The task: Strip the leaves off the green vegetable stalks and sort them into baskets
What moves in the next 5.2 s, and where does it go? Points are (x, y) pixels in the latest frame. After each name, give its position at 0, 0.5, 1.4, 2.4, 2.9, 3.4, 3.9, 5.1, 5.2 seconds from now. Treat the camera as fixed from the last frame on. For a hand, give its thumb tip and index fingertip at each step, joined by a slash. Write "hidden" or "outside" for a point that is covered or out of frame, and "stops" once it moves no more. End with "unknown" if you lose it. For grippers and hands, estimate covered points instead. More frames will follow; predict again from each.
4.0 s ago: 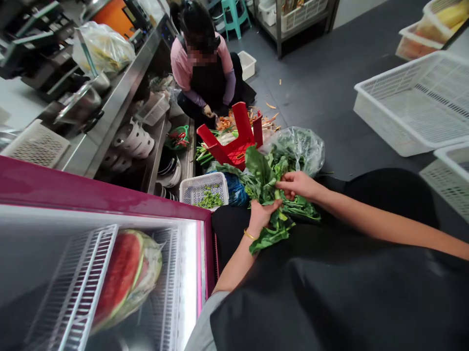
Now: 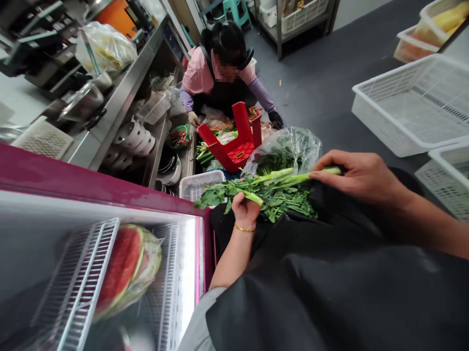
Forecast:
bunch of leafy green stalks: (233, 193) (240, 191) (262, 187) (260, 186) (263, 185) (263, 183) (269, 183) (263, 174) (266, 176)
left hand: (244, 191)/(247, 183) (245, 189)/(252, 185) (272, 198)/(276, 197) (263, 190)/(269, 191) (281, 194)/(281, 192) (272, 196)/(276, 195) (276, 197)/(283, 203) (272, 177)/(276, 176) (277, 178)/(281, 175)

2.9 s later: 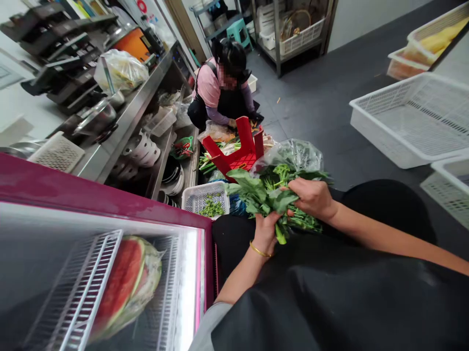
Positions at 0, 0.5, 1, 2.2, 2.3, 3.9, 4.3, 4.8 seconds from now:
bunch of leafy green stalks: (267, 199) (266, 197) (272, 197) (266, 188) (269, 190) (260, 197) (258, 193) (263, 195)
left hand: (285, 209)/(285, 206) (276, 211)/(280, 209) (280, 211)/(287, 218) (276, 190)/(280, 190) (281, 192)/(284, 189) (278, 203)/(271, 200) stops
right hand: (283, 190)/(291, 196) (297, 192)/(292, 190) (287, 189)/(286, 192) unknown

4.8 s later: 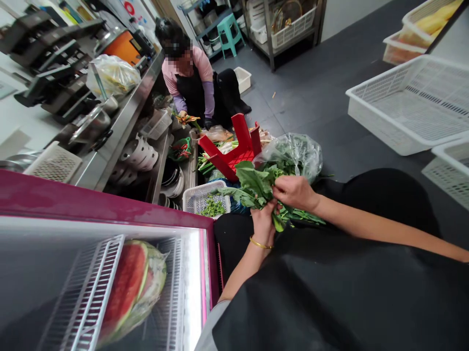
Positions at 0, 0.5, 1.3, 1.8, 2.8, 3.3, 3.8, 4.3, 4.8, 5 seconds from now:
bunch of leafy green stalks: (261, 191) (260, 192) (253, 195) (261, 194) (273, 190) (282, 191) (295, 179) (275, 193) (268, 190) (271, 193)
left hand: (274, 197)/(269, 198) (275, 198)/(268, 197) (258, 193)/(262, 200) (270, 195)/(275, 204) (289, 198)/(282, 202) (296, 198)/(300, 203) (293, 187)/(297, 191) (279, 202)/(280, 202) (275, 202)/(269, 204) (274, 201)/(273, 206)
right hand: (272, 192)/(281, 199) (270, 184)/(275, 190) (276, 214)/(279, 217) (273, 195)/(279, 199) (284, 184)/(293, 196) (299, 192)/(293, 194) (362, 166)/(352, 175) (277, 185)/(282, 193) (273, 198)/(277, 199) (266, 189)/(273, 200)

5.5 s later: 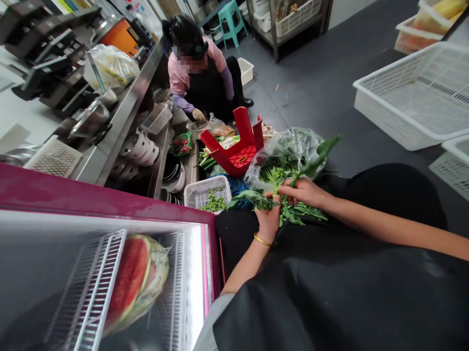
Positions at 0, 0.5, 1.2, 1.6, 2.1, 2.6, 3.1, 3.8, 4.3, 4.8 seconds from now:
bunch of leafy green stalks: (276, 187) (271, 196) (284, 194) (295, 198) (273, 203) (275, 187) (270, 188) (270, 193) (387, 138) hidden
left hand: (280, 197)/(277, 198) (267, 191)/(275, 198) (289, 191)/(296, 196) (300, 210)/(312, 210) (271, 191)/(276, 198) (275, 192)/(275, 199) (270, 193)/(272, 195) (268, 191)/(274, 197) (294, 185)/(296, 190) (282, 190)/(278, 178)
right hand: (278, 191)/(282, 200) (305, 210)/(315, 208) (294, 183)/(292, 186) unknown

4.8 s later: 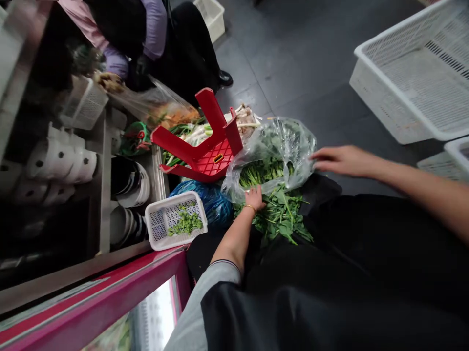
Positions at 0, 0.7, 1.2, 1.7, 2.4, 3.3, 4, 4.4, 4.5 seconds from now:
bunch of thick leafy green stalks: hidden hidden (264, 181) (257, 178) (261, 216) (241, 267) (228, 263) (236, 261) (241, 258)
left hand: (265, 205)/(261, 188) (257, 178)/(258, 180) unknown
right hand: (318, 164)/(315, 160) (258, 187)/(262, 186) (250, 190)/(251, 192) (249, 181)/(252, 183) unknown

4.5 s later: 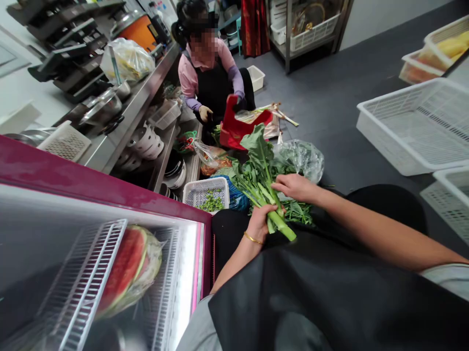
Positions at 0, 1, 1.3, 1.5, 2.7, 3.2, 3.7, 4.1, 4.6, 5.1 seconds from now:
bunch of thick leafy green stalks: (264, 191) (265, 185) (262, 192) (244, 195) (252, 201) (263, 181) (275, 160) (237, 177) stops
left hand: (276, 208)/(276, 204) (283, 214)/(278, 204) (269, 204)/(269, 202) (261, 204)/(264, 201) (255, 214)/(262, 213) unknown
right hand: (278, 193)/(282, 196) (270, 187)/(272, 190) (278, 208)/(280, 208) (290, 178)/(295, 182) (276, 184)/(274, 185) unknown

